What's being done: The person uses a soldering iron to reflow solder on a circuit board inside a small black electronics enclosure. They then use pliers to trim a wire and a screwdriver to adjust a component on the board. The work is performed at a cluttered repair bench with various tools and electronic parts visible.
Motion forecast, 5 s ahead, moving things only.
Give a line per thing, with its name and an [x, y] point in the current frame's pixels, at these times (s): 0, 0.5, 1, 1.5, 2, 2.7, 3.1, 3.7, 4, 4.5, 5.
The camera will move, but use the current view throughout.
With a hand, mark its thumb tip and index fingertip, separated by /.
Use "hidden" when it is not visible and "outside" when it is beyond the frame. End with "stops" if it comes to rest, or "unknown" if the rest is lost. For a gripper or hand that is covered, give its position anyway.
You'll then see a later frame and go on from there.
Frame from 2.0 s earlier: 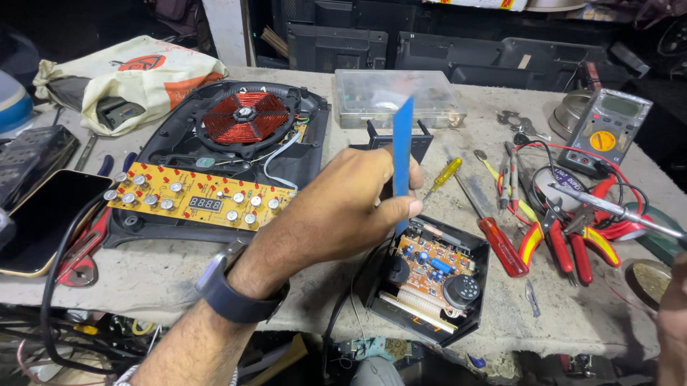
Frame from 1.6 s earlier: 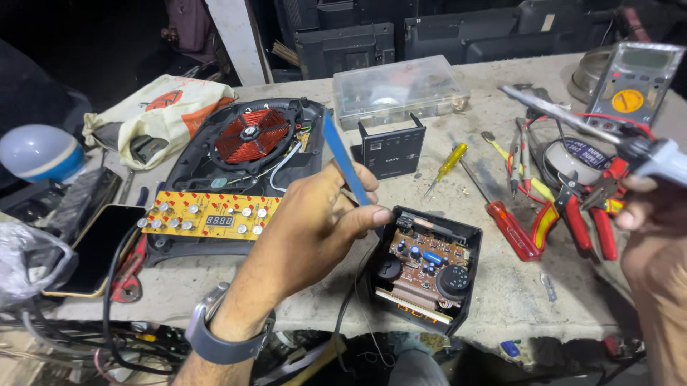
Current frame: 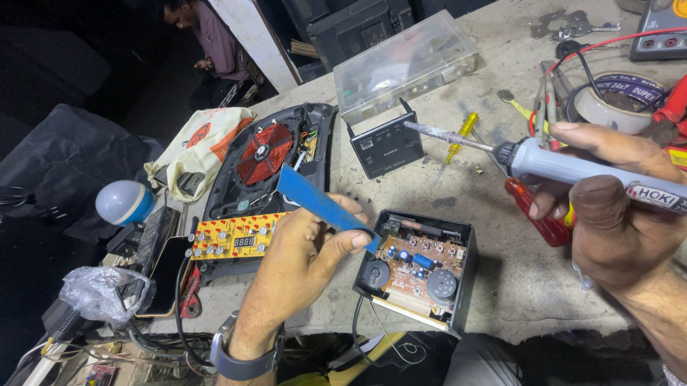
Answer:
grey soldering iron: [558, 165] [535, 180] [531, 178] [504, 188] [448, 227] [323, 204] [309, 212] [251, 250] [301, 222] [446, 225] [463, 240]
flat blue strip tool: [324, 205] [324, 209] [329, 209] [319, 211] [295, 222] [288, 222] [286, 223] [284, 225] [287, 233] [288, 234] [290, 245]
left hand: [367, 235]/[359, 221] [358, 246]/[354, 222] [362, 245]/[356, 220] [343, 257]/[338, 238] [297, 273]/[299, 247] [280, 270]/[287, 246] [278, 270]/[286, 247] [284, 277]/[289, 252] [288, 279]/[291, 254] [300, 282]/[295, 262] [302, 289]/[291, 264]
right hand: [591, 191]/[565, 135] [565, 206]/[543, 148] [561, 203]/[544, 148] [564, 221]/[539, 172] [471, 200]/[472, 215] [305, 214]/[322, 219] [289, 231]/[310, 225] [240, 297]/[256, 275] [294, 270]/[307, 246] [468, 223]/[444, 211] [465, 232]/[450, 221]

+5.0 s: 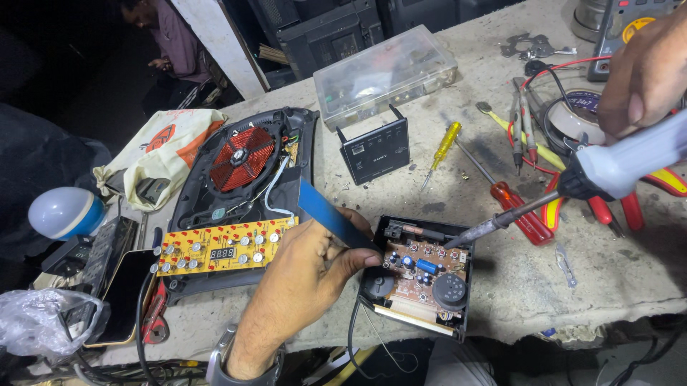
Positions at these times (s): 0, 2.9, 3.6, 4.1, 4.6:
flat blue strip tool: [335, 221] [463, 159] stops
open black clock radio with circuit board: [416, 276] [416, 276] [452, 263] stops
thin white antenna wire: [381, 341] [391, 341] [325, 252] [334, 261] [334, 261]
left hand: [376, 257]/[359, 232] outside [268, 223]/[256, 236] unknown
right hand: [629, 155]/[582, 158] outside [526, 344]/[469, 219] [517, 336]/[467, 217] [509, 331]/[471, 219]

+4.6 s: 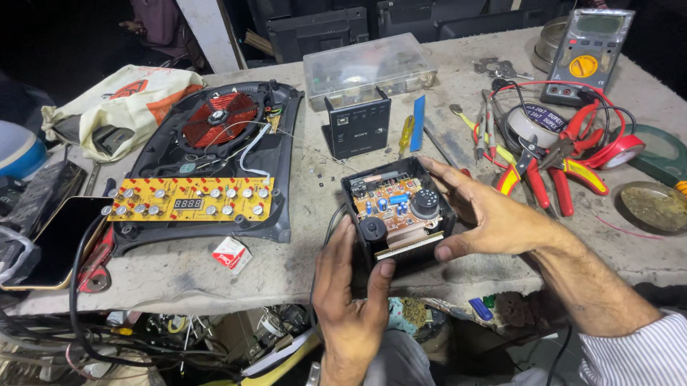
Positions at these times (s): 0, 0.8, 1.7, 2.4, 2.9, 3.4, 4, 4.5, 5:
open black clock radio with circuit board: [397, 214] [404, 215] [396, 214] [395, 216] [395, 219] [396, 221] [397, 222] [394, 223] [394, 228]
left hand: [385, 260]/[348, 224] [380, 259]/[365, 233] [369, 258]/[353, 222] [355, 236]/[339, 184] [357, 234]/[339, 184] [360, 235]/[340, 186] [375, 241]/[347, 184] [376, 247]/[341, 186] [377, 260]/[338, 189]
right hand: [439, 261]/[419, 163] [464, 247]/[423, 172] [463, 229]/[440, 198] [452, 236]/[443, 204] [454, 236]/[447, 204] [456, 238]/[447, 213] [453, 244]/[443, 206] [445, 243]/[435, 210] [421, 221]/[436, 187]

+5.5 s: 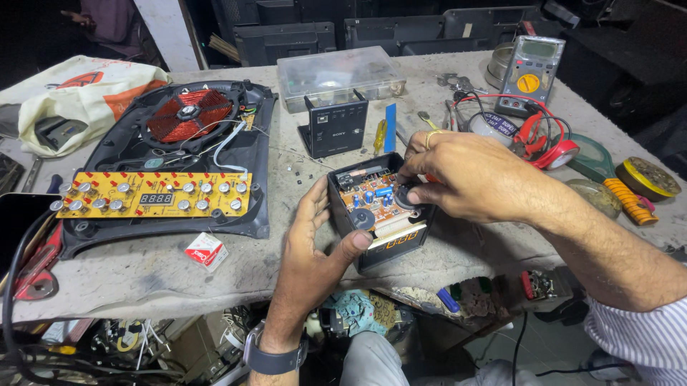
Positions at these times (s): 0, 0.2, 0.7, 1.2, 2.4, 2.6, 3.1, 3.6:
left hand: [369, 236]/[325, 176] [369, 236]/[324, 177] [389, 274]/[320, 178] [381, 268]/[319, 177] [381, 268]/[319, 177] [381, 267]/[319, 176] [380, 264]/[318, 175] [241, 140]/[215, 88]
right hand: [410, 200]/[397, 174] [418, 201]/[393, 176] [403, 208]/[406, 174] [411, 211]/[396, 180] [404, 207]/[409, 180] [401, 207]/[414, 179] [405, 205]/[404, 176] [408, 197]/[402, 166]

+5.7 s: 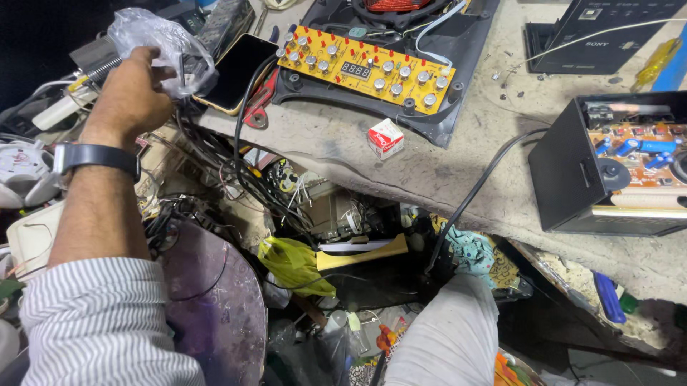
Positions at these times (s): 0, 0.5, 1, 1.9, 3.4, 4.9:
open black clock radio with circuit board: [617, 163] [617, 163] [617, 163] [601, 176] stops
thin white antenna wire: [580, 39] [580, 39] outside outside outside outside
left hand: [162, 91]/[153, 41] [177, 94]/[137, 39] unknown

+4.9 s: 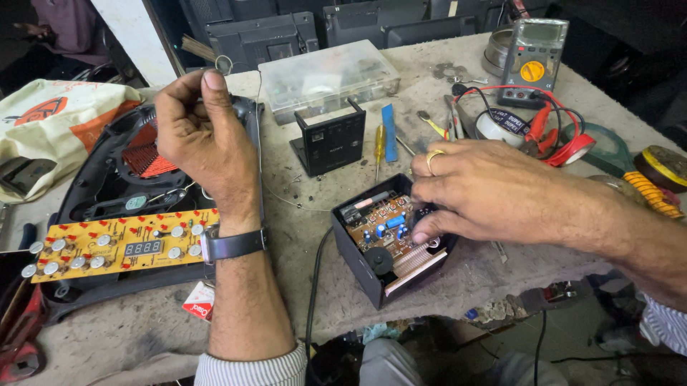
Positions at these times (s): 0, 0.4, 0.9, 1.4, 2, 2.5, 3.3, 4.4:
left hand: [213, 74]/[210, 80] [219, 74]/[217, 80] [223, 75]/[220, 81] [227, 76]/[223, 81] [231, 76]/[226, 82] [236, 78]/[231, 86] [242, 79]/[236, 88] [244, 81]/[239, 88]
right hand: [419, 245]/[416, 203] [415, 244]/[425, 203] [423, 243]/[417, 210] [427, 238]/[431, 201] [423, 240]/[411, 215] [430, 239]/[421, 214] [433, 241]/[418, 213] [427, 243]/[418, 211]

